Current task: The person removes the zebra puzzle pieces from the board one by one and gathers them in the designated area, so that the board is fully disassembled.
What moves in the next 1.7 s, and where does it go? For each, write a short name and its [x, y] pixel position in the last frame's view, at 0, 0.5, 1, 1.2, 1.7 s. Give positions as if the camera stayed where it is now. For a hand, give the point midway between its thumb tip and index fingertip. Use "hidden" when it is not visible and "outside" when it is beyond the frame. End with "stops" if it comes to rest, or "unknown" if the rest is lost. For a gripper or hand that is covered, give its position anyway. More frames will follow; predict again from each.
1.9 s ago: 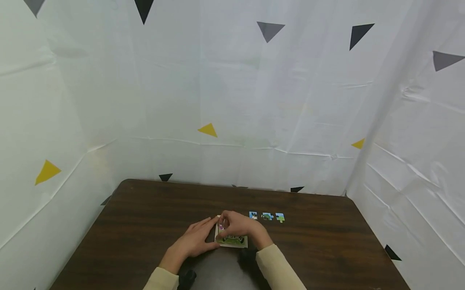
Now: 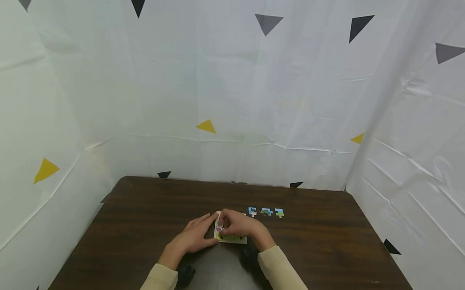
pink zebra-face puzzle piece: [219, 228] [220, 228] [220, 224] [220, 221] [224, 214]
right hand: [222, 225] [222, 227] [220, 220] [221, 216] [227, 211]

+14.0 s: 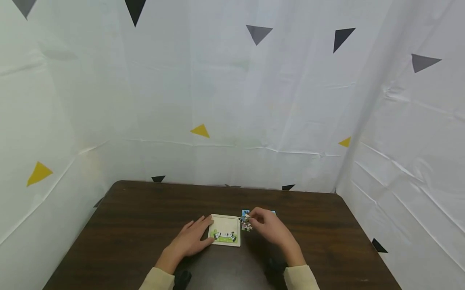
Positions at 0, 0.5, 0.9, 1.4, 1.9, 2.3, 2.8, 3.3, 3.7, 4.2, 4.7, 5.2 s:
blue-green zebra-rump puzzle piece: [245, 219] [269, 223] [275, 228] stops
right hand: [250, 217] [269, 220] [279, 224] [276, 226] [278, 224] [265, 220] [221, 229] [218, 231] [218, 230] [217, 227] [217, 232] [220, 231]

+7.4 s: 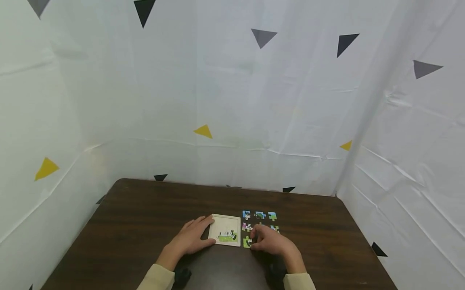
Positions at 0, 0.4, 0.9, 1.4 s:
right hand: [253, 239] [248, 230] [230, 233] [229, 234]

